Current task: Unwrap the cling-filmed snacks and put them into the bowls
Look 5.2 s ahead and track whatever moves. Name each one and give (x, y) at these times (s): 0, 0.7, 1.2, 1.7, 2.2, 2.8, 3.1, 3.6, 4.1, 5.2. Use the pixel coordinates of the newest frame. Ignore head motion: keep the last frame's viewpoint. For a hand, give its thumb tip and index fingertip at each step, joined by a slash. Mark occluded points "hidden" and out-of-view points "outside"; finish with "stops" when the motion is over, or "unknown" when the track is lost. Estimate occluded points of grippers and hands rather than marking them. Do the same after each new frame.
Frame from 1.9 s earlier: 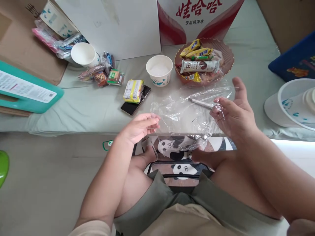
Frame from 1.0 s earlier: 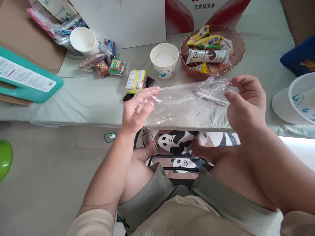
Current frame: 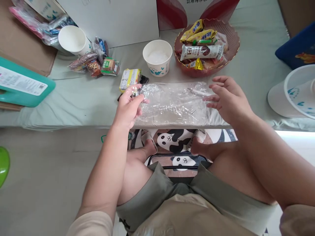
clear cling film sheet: (175, 104) (170, 108) (171, 103) (168, 102) (160, 108) (161, 105) (160, 102) (145, 108) (167, 107) (172, 94)
left hand: (145, 96)/(142, 87) (146, 88)/(142, 100) (142, 85)/(146, 97) (147, 93)/(145, 95) (134, 89)/(133, 94) (134, 89)/(131, 93) (125, 90)/(126, 94) (121, 90)/(121, 94) (137, 92)/(132, 92) (153, 86)/(161, 95)
right hand: (208, 89)/(211, 83) (198, 115)/(194, 100) (202, 96)/(198, 92) (200, 92)/(199, 85) (188, 102)/(189, 90) (188, 93)/(187, 86) (194, 75)/(191, 73) (178, 98)/(176, 84) (198, 102)/(195, 96) (183, 92)/(181, 96)

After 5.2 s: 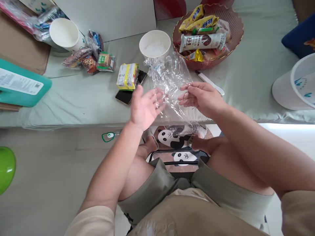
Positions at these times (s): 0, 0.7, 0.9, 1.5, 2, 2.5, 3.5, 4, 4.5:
clear cling film sheet: (171, 88) (174, 100) (176, 98) (177, 101) (179, 100) (179, 98) (169, 97) (171, 99) (170, 104)
left hand: (150, 80)/(159, 90) (163, 101)/(165, 92) (168, 110)/(171, 96) (155, 88)/(155, 100) (168, 99)/(166, 105) (152, 84)/(165, 98) (165, 101)/(158, 99) (164, 98)/(162, 87) (162, 100)/(161, 94)
right hand: (183, 87)/(180, 90) (190, 85)/(184, 88) (192, 84)/(187, 86) (195, 76)/(191, 82) (198, 74)/(194, 83) (200, 74)/(195, 86) (182, 102)/(186, 78) (181, 98)/(191, 71) (179, 103)/(181, 91)

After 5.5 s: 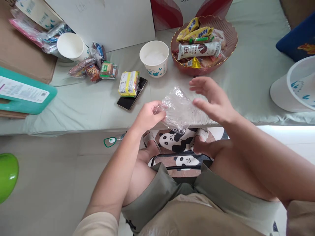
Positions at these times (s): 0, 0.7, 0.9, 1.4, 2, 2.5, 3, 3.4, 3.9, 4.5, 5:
clear cling film sheet: (177, 109) (173, 101) (178, 95) (175, 103) (171, 106) (176, 108) (174, 108) (181, 73) hidden hidden (152, 57)
yellow and green snack packets: (129, 83) (129, 83) (129, 83) (129, 83) (129, 83) (129, 83) (129, 83) (129, 83) (126, 80) (139, 76) (165, 92)
clear cling film sheet: (129, 83) (129, 83) (129, 83) (129, 83) (129, 83) (129, 83) (129, 83) (129, 83) (126, 80) (139, 76) (165, 92)
white utility knife: (209, 88) (209, 88) (209, 88) (209, 88) (209, 88) (209, 88) (209, 88) (209, 88) (209, 88) (209, 88) (199, 91)
left hand: (165, 115)/(167, 110) (167, 114)/(166, 104) (158, 105)/(158, 100) (165, 105)/(166, 100) (164, 111)/(163, 102) (171, 112)/(175, 107) (171, 109)/(174, 97) (148, 84)/(147, 84) (129, 89)/(125, 77) (127, 83)/(132, 76) (166, 92)/(160, 88)
right hand: (190, 100)/(189, 84) (180, 104)/(187, 109) (181, 99)/(190, 106) (182, 98)/(182, 96) (184, 109)/(183, 95) (176, 120)/(185, 122) (178, 107)/(180, 95) (180, 77)/(181, 75) unknown

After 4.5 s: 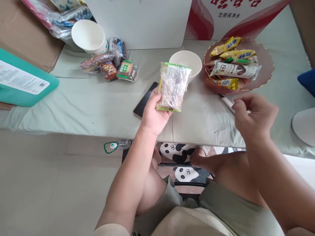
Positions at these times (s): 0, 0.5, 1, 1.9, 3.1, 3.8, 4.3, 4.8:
yellow and green snack packets: (173, 87) (196, 107) (206, 103) (193, 100) (201, 106) (210, 122) (203, 108) (201, 114)
clear cling film sheet: (173, 87) (196, 107) (206, 103) (194, 100) (202, 111) (215, 119) (208, 108) (211, 113)
white utility knife: (229, 104) (224, 110) (218, 110) (234, 112) (251, 118) stops
left hand: (161, 92)/(164, 85) (201, 109)/(189, 101) (211, 109)/(198, 93) (189, 100)/(188, 93) (201, 99)/(197, 94) (212, 121)/(209, 104) (203, 113)/(195, 94) (196, 106)/(187, 93)
right hand: (236, 101)/(233, 101) (226, 115)/(225, 115) (220, 116)/(215, 125) (236, 116)/(231, 112) (218, 121)/(220, 118) (247, 98)/(242, 102) (214, 118)/(218, 115) (222, 114)/(227, 113)

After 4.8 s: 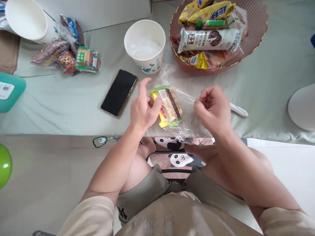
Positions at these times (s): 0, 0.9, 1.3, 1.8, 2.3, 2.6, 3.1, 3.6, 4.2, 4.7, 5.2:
yellow and green snack packets: (167, 107) (173, 110) (173, 110) (172, 110) (169, 112) (174, 109) (191, 108) (188, 112) (196, 105) outside outside
clear cling film sheet: (180, 105) (178, 107) (177, 125) (177, 125) (177, 125) (166, 121) (160, 115) (157, 115) (170, 110) (173, 108) (173, 108)
left hand: (164, 97)/(153, 82) (152, 74)/(153, 88) (180, 102)/(168, 109) (174, 111)/(165, 120) (151, 102)/(148, 111) (145, 101)/(144, 111) (130, 98)/(129, 103) (132, 81)/(133, 89) (170, 102)/(172, 90) (174, 111)/(174, 91) (174, 111)/(173, 91)
right hand: (196, 104)/(199, 103) (198, 94)/(201, 102) (196, 102)/(191, 101) (182, 117)/(180, 115) (177, 111)/(179, 108) (170, 114)/(182, 108) (182, 110)/(180, 105) (183, 114)/(178, 110) (188, 104)/(183, 104) (269, 49)/(263, 43) outside

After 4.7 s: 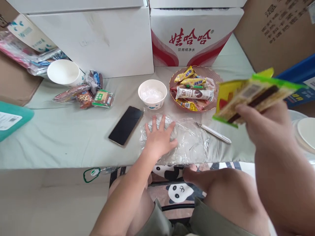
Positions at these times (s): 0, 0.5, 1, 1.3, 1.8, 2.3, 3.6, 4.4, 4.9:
yellow and green snack packets: (253, 97) (207, 67) (210, 73) stops
clear cling film sheet: (178, 139) (178, 139) (178, 139) (178, 139) (186, 137) (188, 145) (187, 137) (183, 135) (184, 136)
left hand: (176, 139)/(174, 122) (176, 139)/(173, 122) (177, 139)/(174, 122) (178, 139)/(173, 121) (172, 154)/(165, 127) (163, 124)/(163, 128) (154, 115)/(151, 128) (150, 117)/(143, 110) (152, 133)/(147, 116)
right hand: (232, 106)/(228, 101) (206, 75)/(206, 66) (216, 90)/(210, 78) (191, 138)/(188, 124) (215, 133)/(204, 122) (218, 145)/(201, 138) (217, 122)/(222, 112) (216, 123)/(217, 111) (214, 126)/(218, 110)

